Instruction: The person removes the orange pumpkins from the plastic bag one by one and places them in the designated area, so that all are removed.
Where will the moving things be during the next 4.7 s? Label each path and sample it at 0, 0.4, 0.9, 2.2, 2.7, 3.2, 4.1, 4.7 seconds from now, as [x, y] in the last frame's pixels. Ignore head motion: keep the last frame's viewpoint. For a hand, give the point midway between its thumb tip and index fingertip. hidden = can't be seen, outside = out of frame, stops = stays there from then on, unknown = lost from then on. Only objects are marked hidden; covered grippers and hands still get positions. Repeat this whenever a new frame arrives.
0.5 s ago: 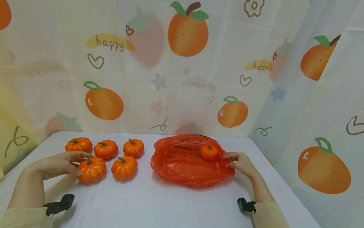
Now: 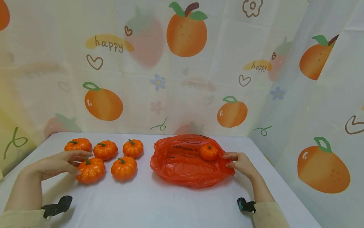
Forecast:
left hand: [86, 163] [85, 156] [96, 145] [177, 147] [192, 147] [198, 146] [202, 146] [202, 148]

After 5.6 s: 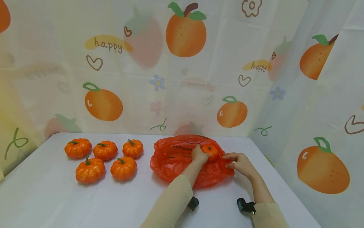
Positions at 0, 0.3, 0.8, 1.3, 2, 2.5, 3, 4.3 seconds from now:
small orange pumpkin: [209, 152] [209, 152] [208, 153] [207, 153] [204, 150] [198, 147] [182, 142] [125, 133]
left hand: [202, 149] [202, 149] [201, 149] [200, 149] [198, 147] [191, 143] [175, 139] [118, 130]

